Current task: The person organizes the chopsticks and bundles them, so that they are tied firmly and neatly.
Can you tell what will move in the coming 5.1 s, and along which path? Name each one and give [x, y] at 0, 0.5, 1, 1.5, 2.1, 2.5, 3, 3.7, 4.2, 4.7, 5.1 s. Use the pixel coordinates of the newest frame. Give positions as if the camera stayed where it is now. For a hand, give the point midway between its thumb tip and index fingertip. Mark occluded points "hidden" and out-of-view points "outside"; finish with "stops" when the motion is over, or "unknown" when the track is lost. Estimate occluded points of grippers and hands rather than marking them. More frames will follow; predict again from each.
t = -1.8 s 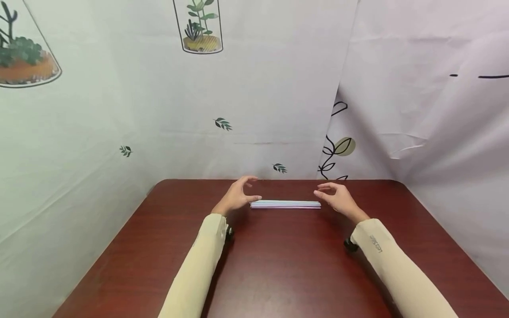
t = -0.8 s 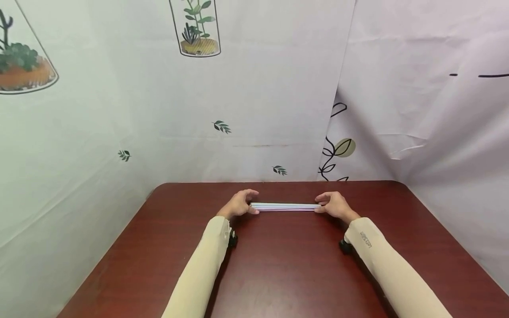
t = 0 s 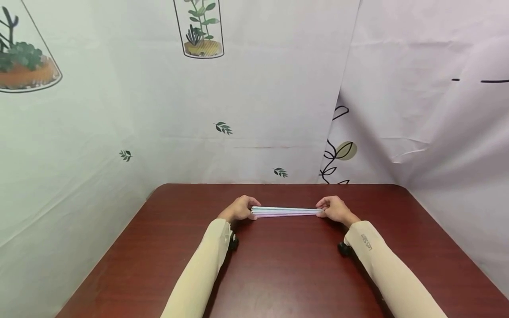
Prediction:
bunch of pastel chopsticks: [287, 212] [288, 213] [287, 214] [288, 213] [289, 212] [289, 213] [291, 211] [292, 203] [294, 206] [299, 199] [299, 202]
right hand: [315, 213] [314, 214] [314, 214] [315, 215] [315, 215] [317, 215] [317, 212] [316, 202] [305, 210] [304, 200] [305, 205]

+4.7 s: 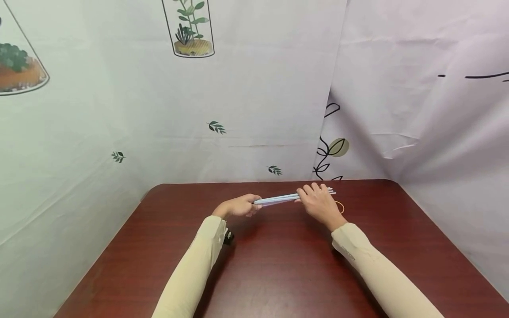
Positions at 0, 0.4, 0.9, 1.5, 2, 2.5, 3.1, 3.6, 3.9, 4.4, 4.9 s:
bunch of pastel chopsticks: [292, 197] [292, 199] [291, 190] [294, 180] stops
left hand: [257, 210] [255, 209] [266, 189] [272, 181] [261, 176] [261, 177] [272, 177] [271, 181] [271, 183] [277, 183] [271, 181]
right hand: [298, 198] [299, 202] [300, 192] [302, 181] [296, 174] [300, 178] stops

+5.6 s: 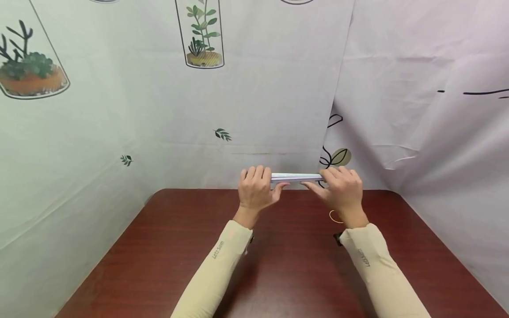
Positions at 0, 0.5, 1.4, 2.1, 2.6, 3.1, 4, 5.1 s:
yellow rubber band: [336, 216] [336, 216] [336, 216] [336, 216] [336, 216] [336, 216] [345, 204] [346, 178]
right hand: [311, 180] [325, 163] [309, 176] [311, 177] [311, 174] [361, 163] [343, 196] [338, 171]

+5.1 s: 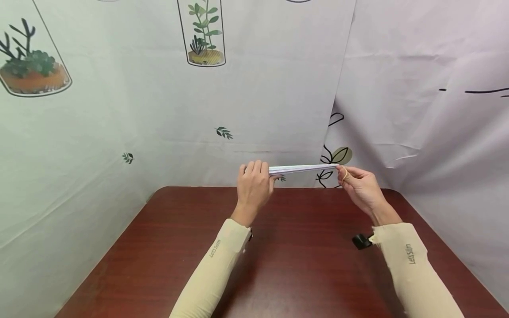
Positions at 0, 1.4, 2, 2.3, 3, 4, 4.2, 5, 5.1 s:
bunch of pastel chopsticks: [292, 169] [295, 175] [293, 172] [293, 171] [297, 173] stops
yellow rubber band: [344, 175] [318, 176] [333, 173] [334, 170] [325, 172] [330, 178] [337, 179] [333, 178] [333, 178]
right hand: [339, 169] [312, 177] [326, 167] [331, 163] [318, 174] [324, 181] [329, 174] stops

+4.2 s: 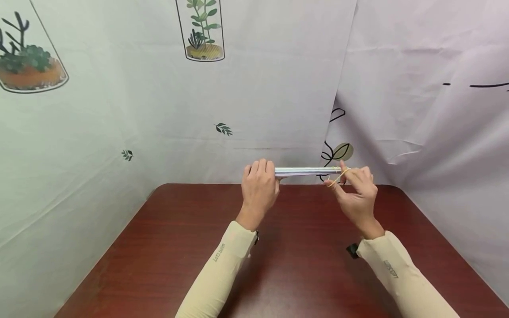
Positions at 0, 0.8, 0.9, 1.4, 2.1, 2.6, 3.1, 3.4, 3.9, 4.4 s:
bunch of pastel chopsticks: [300, 171] [299, 174] [299, 174] [298, 173] [304, 174] [306, 174] [310, 178] stops
yellow rubber band: [339, 177] [336, 175] [336, 175] [334, 173] [329, 174] [324, 174] [319, 177] stops
left hand: [271, 174] [272, 174] [272, 174] [272, 175] [270, 173] [275, 174] [278, 176] [279, 178] [278, 179] [287, 183]
right hand: [330, 171] [332, 168] [334, 171] [337, 173] [331, 179] [327, 176] [312, 178] [315, 178] stops

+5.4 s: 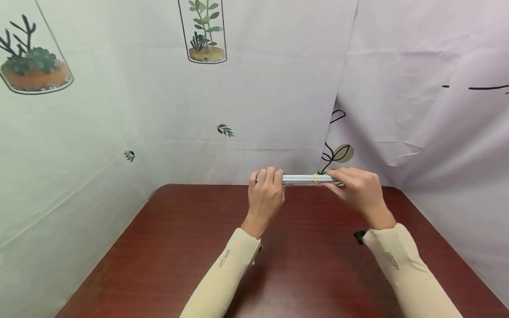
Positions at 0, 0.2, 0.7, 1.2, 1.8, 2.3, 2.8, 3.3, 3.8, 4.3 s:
bunch of pastel chopsticks: [307, 179] [308, 182] [308, 184] [313, 185] [313, 188] [314, 191] [311, 192] [309, 192] [303, 190] [297, 186]
yellow rubber band: [316, 178] [318, 181] [320, 184] [325, 185] [325, 188] [327, 191] [321, 192] [318, 192] [310, 189] [303, 187]
left hand: [276, 176] [277, 178] [286, 180] [286, 183] [281, 180] [288, 194] [285, 191] [282, 194] [274, 191] [265, 189]
right hand: [323, 178] [326, 183] [330, 187] [336, 188] [337, 191] [335, 192] [330, 195] [331, 196] [326, 193] [321, 188]

